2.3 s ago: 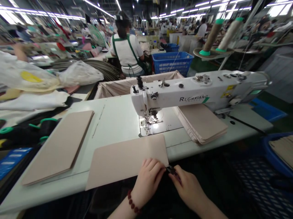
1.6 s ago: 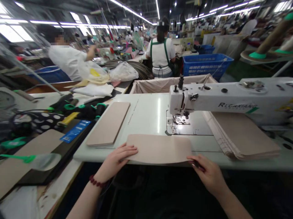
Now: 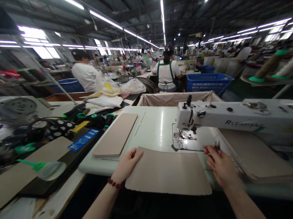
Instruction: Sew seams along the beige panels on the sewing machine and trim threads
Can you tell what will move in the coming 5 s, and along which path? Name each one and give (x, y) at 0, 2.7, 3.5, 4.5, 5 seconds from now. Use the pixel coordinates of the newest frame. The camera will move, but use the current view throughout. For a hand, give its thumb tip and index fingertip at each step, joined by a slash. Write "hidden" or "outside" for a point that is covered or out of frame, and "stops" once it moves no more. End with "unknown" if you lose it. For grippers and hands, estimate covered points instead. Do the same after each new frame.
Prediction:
thread snips: (217, 148) hidden (186, 145) stops
beige panel: (168, 172) (117, 133) stops
beige panel: (254, 152) (185, 176) (171, 164) (170, 164) (168, 156)
left hand: (143, 152)/(144, 154) (189, 173)/(194, 161) (173, 149)/(176, 138) (172, 146)/(176, 136) (173, 146)/(177, 139)

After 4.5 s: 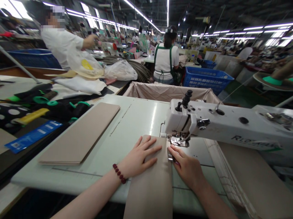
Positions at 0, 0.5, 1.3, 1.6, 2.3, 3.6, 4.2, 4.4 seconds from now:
thread snips: (175, 161) (175, 161) (175, 160) (175, 160) (174, 160) (176, 160) (177, 161) (181, 169)
beige panel: (150, 181) (148, 169) (153, 145) (155, 138) (156, 124) (157, 119) (152, 136) (130, 161)
left hand: (156, 159)/(162, 146) (156, 161)/(163, 150) (156, 160)/(163, 150) (156, 160)/(163, 150) (156, 159)/(161, 147) (157, 157)/(161, 145) (148, 145)/(147, 140) (131, 154)/(139, 144)
right hand: (177, 160)/(169, 147) (177, 160)/(169, 147) (177, 160)/(169, 148) (178, 160)/(169, 148) (178, 160)/(169, 148) (178, 160)/(170, 148) (178, 161)/(170, 150) (181, 169)/(174, 158)

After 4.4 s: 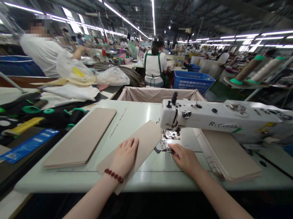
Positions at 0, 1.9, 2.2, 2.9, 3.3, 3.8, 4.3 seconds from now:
thread snips: (175, 154) hidden (260, 184) (190, 158) (167, 149) (170, 150) (170, 150)
beige panel: (133, 152) (86, 134) stops
beige panel: (229, 151) (229, 151) (226, 148) (172, 182) (149, 181) (151, 170) (151, 169)
left hand: (133, 148)/(139, 140) (84, 121)/(77, 125) unknown

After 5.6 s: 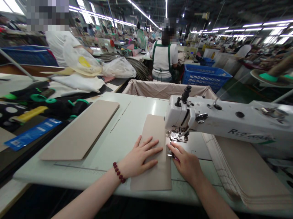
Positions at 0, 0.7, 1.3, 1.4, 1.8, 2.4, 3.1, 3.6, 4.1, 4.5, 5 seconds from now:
thread snips: (174, 156) (174, 156) (174, 156) (173, 155) (174, 155) (173, 155) (174, 156) (172, 165) outside outside outside
beige panel: (152, 149) (154, 131) (155, 122) (156, 120) (156, 118) (156, 117) (156, 118) (149, 129) (130, 163) (124, 159) (137, 176)
right hand: (177, 157)/(168, 145) (176, 156)/(168, 145) (176, 156)/(169, 145) (176, 156)/(169, 145) (176, 157)/(169, 145) (176, 156)/(168, 145) (175, 157)/(169, 146) (175, 165)/(168, 153) outside outside outside

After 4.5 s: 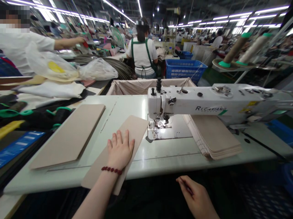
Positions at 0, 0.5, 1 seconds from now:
thread snips: (188, 189) (184, 178) (178, 175)
beige panel: (118, 152) (131, 161) (129, 163)
left hand: (134, 141)/(129, 131) (140, 158)/(149, 151) (167, 170)/(167, 173)
right hand: (181, 185)/(178, 185) (181, 180)/(182, 179) (177, 179)/(178, 180)

